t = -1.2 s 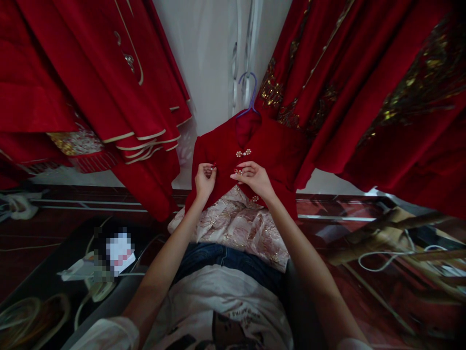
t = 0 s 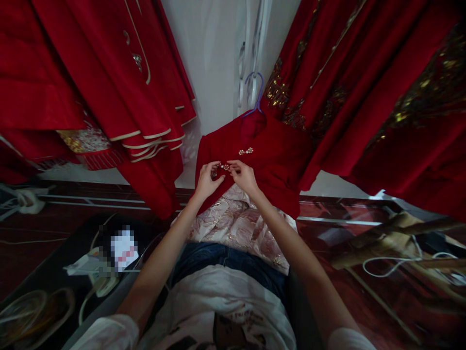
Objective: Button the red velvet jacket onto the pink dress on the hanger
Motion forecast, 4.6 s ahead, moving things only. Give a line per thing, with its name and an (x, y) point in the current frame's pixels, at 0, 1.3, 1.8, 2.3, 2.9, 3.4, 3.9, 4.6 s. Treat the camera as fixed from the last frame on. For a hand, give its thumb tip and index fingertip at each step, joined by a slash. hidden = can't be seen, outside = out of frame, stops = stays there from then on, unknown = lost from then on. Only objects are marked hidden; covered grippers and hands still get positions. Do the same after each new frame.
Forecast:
left hand: (223, 176)/(219, 165) (231, 198)/(229, 194) (233, 197)/(231, 193) (232, 198)/(231, 194) (230, 197)/(226, 193) (234, 199)/(231, 197) stops
right hand: (231, 169)/(227, 164) (243, 200)/(241, 195) (235, 192)/(234, 190) (236, 192)/(234, 190) (249, 179)/(249, 179) stops

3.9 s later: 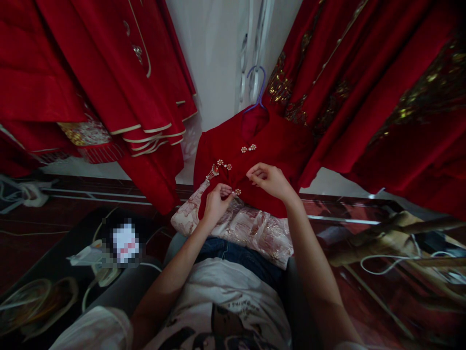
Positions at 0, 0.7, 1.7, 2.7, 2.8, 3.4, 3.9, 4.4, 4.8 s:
left hand: (233, 194)/(231, 191) (234, 195)/(232, 192) (233, 195)/(233, 192) (233, 194)/(235, 192) (233, 194)/(234, 192) (237, 193)/(236, 192) (234, 183)/(232, 181) (224, 167)/(226, 167) (245, 154)/(247, 148)
right hand: (249, 176)/(248, 176) (250, 177)/(248, 177) (238, 196)/(237, 189) (250, 190)/(242, 181) (251, 190)/(242, 181) (247, 190)/(241, 181) (244, 189)/(241, 183) (248, 185)/(245, 180) (248, 185)/(244, 181)

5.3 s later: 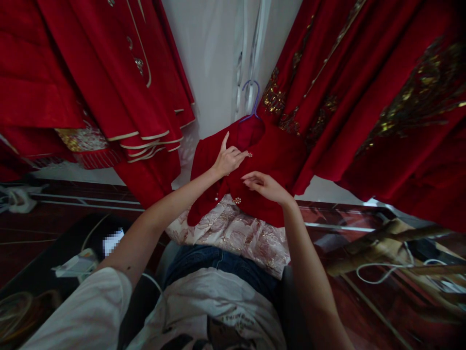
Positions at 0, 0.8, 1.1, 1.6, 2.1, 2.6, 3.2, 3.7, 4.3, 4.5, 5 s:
red velvet jacket: (250, 163) (248, 139) (250, 142) (207, 171) stops
pink brocade dress: (233, 227) (233, 227) (242, 208) (243, 207) (241, 211) (245, 212) (245, 215) (247, 213) (245, 211) (241, 209) (240, 208)
left hand: (245, 156)/(249, 155) (224, 148)/(220, 140) (211, 146)/(211, 146) (210, 139)/(209, 144) (210, 167)/(213, 169) (242, 170)/(246, 172) (238, 176)/(239, 177) (246, 180)/(243, 182) (213, 147)/(215, 152) (194, 153)/(196, 158) (201, 138)/(204, 141)
right hand: (246, 182)/(244, 179) (281, 134)/(284, 141) unknown

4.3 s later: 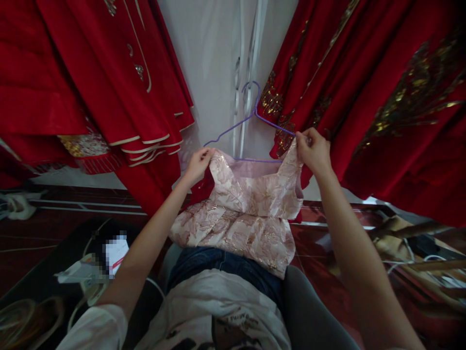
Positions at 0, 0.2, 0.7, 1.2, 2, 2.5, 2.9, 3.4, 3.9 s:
red velvet jacket: (203, 189) (203, 189) (203, 189) (201, 187) (192, 168) (222, 172) (218, 169) (231, 152) (240, 146)
pink brocade dress: (246, 212) (242, 210) (242, 209) (243, 209) (244, 210) (246, 212) (235, 227) stops
left hand: (214, 149)/(215, 155) (195, 155)/(196, 161) (201, 141)/(204, 144) (207, 166)/(205, 168) (206, 127)/(204, 127) (237, 129)/(236, 130) (231, 135)/(231, 139) (231, 138)/(230, 132) (234, 141)/(233, 135)
right hand: (297, 133)/(298, 140) (299, 131)/(298, 139) (295, 133)/(298, 141) (293, 135)/(295, 143) (292, 137)/(296, 143) (287, 133)/(292, 148) (265, 147)/(266, 155) (275, 138)/(277, 133) (323, 145)/(322, 135)

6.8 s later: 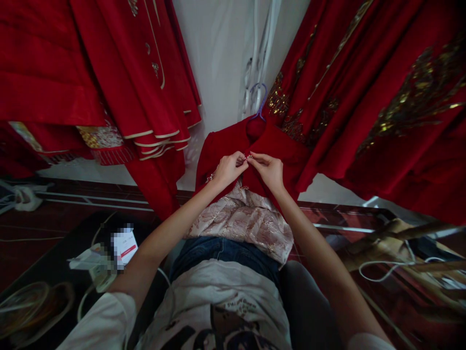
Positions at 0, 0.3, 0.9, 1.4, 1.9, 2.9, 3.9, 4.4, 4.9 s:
red velvet jacket: (251, 151) (252, 149) (254, 148) (254, 154) (254, 159) stops
left hand: (246, 163)/(246, 162) (247, 163)/(248, 161) (249, 164)/(250, 165) (249, 174)/(253, 164) (242, 185)/(245, 183) (245, 182)/(241, 190) (226, 168)/(224, 166) stops
right hand: (249, 159)/(249, 153) (250, 159)/(250, 153) (252, 160)/(253, 154) (260, 179)/(265, 162) (269, 181)/(268, 185) (258, 169)/(260, 167) (238, 175)/(239, 171) (232, 167)/(229, 165) (231, 166)/(228, 163)

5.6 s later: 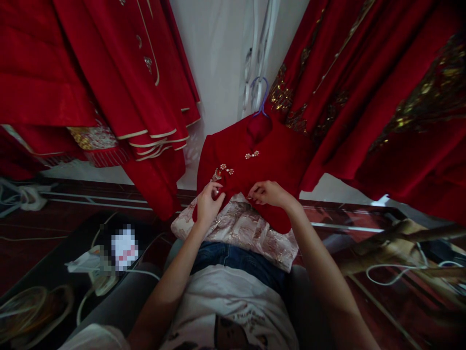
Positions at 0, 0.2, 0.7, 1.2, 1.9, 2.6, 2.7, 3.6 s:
left hand: (223, 193)/(222, 187) (232, 196)/(231, 190) (232, 198)/(230, 197) (233, 197)/(231, 195) (232, 200)/(231, 197) (235, 201)/(235, 195) (236, 201)/(236, 195) (234, 185)/(232, 177)
right hand: (255, 196)/(252, 195) (250, 197)/(249, 187) (240, 201)/(240, 195) (237, 195)/(232, 192) (237, 194)/(230, 194) (257, 182)/(253, 179) (258, 182)/(254, 179) (261, 178)/(257, 178)

